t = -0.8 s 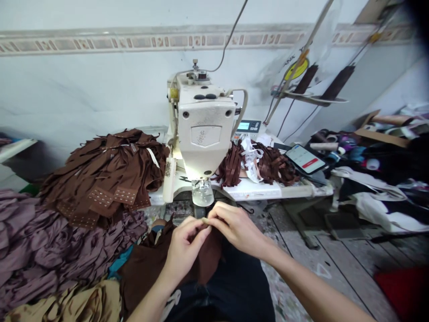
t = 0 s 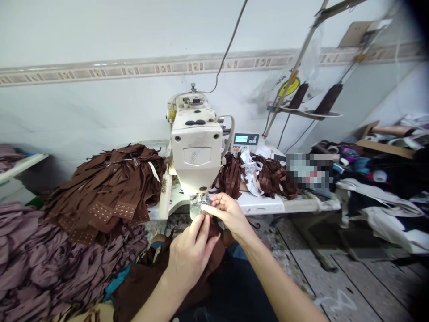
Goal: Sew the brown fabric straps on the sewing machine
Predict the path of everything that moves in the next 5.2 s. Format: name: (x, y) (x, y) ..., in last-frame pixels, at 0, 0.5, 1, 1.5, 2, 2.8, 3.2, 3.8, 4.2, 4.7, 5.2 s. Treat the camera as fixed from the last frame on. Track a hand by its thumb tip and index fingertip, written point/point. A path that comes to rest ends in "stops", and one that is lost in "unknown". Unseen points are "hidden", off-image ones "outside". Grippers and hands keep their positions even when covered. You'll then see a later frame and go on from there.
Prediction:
brown fabric garment piece: (214, 250) (212, 242) (203, 237) (199, 236) (200, 272) (203, 278) (198, 265) (208, 254) (206, 239) (195, 238) (197, 238)
brown fabric strap: hidden hidden hidden hidden hidden hidden hidden hidden hidden (224, 170) (236, 159)
left hand: (212, 236)/(213, 214) (212, 227)/(208, 206) (185, 224)/(187, 211) (203, 245)/(205, 246) (186, 248)/(185, 237) (202, 237)/(203, 243) (205, 237)/(211, 217) (204, 229)/(207, 210) (194, 244)/(204, 233) (189, 270)/(200, 261) (188, 272)/(202, 266)
right hand: (203, 207)/(210, 201) (213, 219)/(212, 229) (218, 220)/(216, 229) (210, 223)/(209, 233) (226, 258)/(226, 258) (210, 225)/(213, 229) (206, 205)/(210, 205) (215, 221)/(210, 234) (226, 185)/(225, 185) (215, 167)/(218, 163) (234, 148)/(235, 149)

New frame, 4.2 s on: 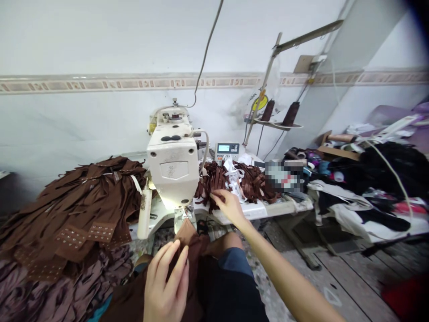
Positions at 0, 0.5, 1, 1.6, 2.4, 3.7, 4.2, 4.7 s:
brown fabric garment piece: (192, 255) (181, 255) (183, 255) (182, 266) (194, 274) (193, 281) (196, 278) (182, 275)
brown fabric strap: hidden (210, 179) (219, 169) (221, 300) (195, 263) (196, 248) (197, 247) (192, 239)
left hand: (179, 262)/(188, 249) (174, 293)/(186, 281) (174, 296)/(188, 286) (234, 311)/(235, 304) (188, 250)/(188, 231) (192, 242)/(197, 226) (185, 241)/(193, 222) (174, 240)/(175, 240)
right hand: (211, 194)/(210, 195) (201, 177)/(203, 173) (216, 159)/(217, 159) (225, 310)/(217, 308) (196, 298)/(206, 303) (198, 241)/(199, 255) (200, 234)/(201, 249) (194, 246)/(201, 259)

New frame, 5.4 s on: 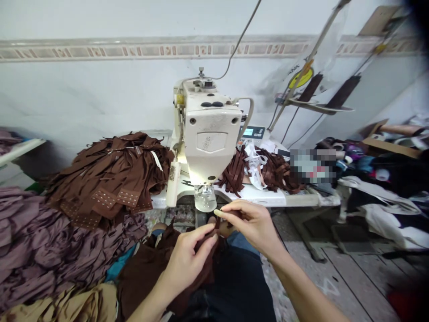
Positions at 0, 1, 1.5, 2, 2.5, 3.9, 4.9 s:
brown fabric garment piece: (206, 261) (208, 251) (201, 238) (199, 238) (198, 262) (212, 228) (209, 253)
brown fabric strap: (216, 221) (216, 187) (217, 195) (223, 198) hidden hidden hidden
brown fabric strap: hidden hidden hidden hidden hidden (236, 188) (218, 248)
left hand: (213, 238)/(217, 226) (215, 215)/(215, 199) (188, 225)/(193, 208) (173, 241)/(170, 244) (191, 235)/(185, 249) (204, 228)/(209, 210) (210, 218)/(211, 208)
right hand: (220, 212)/(222, 213) (211, 181)/(209, 180) (222, 190)/(216, 192) (226, 211)/(228, 212) (220, 239)/(219, 234) (234, 192)/(238, 195) (216, 249)/(225, 258)

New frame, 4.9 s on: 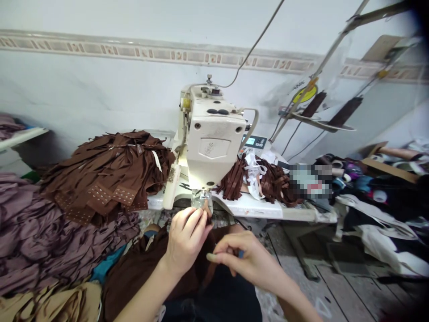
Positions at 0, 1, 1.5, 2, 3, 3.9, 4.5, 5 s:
brown fabric garment piece: (201, 259) (203, 254) (207, 253) (208, 250) (200, 251) (206, 252) (206, 240) (206, 233)
brown fabric strap: (210, 255) (210, 224) (207, 232) (209, 228) (218, 220) (213, 193) (214, 191) (220, 210)
left hand: (205, 224)/(207, 213) (201, 222)/(213, 212) (200, 220)/(213, 208) (204, 216)/(212, 203) (199, 225)/(197, 227) (201, 229)/(210, 213) (193, 229)/(201, 213) (169, 225)/(172, 226)
right hand: (208, 256)/(217, 266) (214, 226)/(210, 234) (215, 218)/(214, 224) (215, 211)/(215, 219) (217, 224)/(221, 215) (210, 189)/(209, 189) (215, 190)/(213, 194) (217, 222)/(216, 228)

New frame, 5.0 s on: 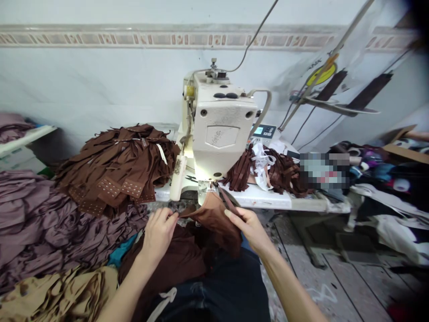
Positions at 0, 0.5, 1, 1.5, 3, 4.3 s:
brown fabric garment piece: (213, 224) (217, 254) (211, 265) (212, 240) (218, 221) (211, 214)
left hand: (176, 216)/(179, 216) (193, 222)/(196, 213) (220, 251)/(227, 254) (212, 221)/(221, 211) (217, 217)/(218, 198) (159, 202)/(163, 197)

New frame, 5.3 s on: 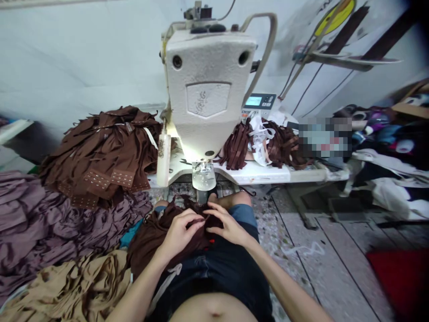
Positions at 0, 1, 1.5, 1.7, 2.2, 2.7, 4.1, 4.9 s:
brown fabric garment piece: (196, 233) (198, 240) (217, 239) (211, 237) (208, 243) (205, 244) (214, 208) (202, 205)
left hand: (202, 221)/(205, 222) (177, 218)/(179, 217) (222, 224)/(220, 231) (220, 217)/(225, 220) (216, 224)/(223, 225) (215, 225)/(218, 229) (217, 198)/(215, 182) (184, 194)/(186, 185)
right hand: (207, 229)/(206, 217) (217, 230)/(216, 223) (215, 215)/(223, 219) (219, 204)/(223, 213) (217, 219)/(214, 219) (214, 219)/(215, 224) (213, 171)/(215, 178) (225, 187)/(211, 194)

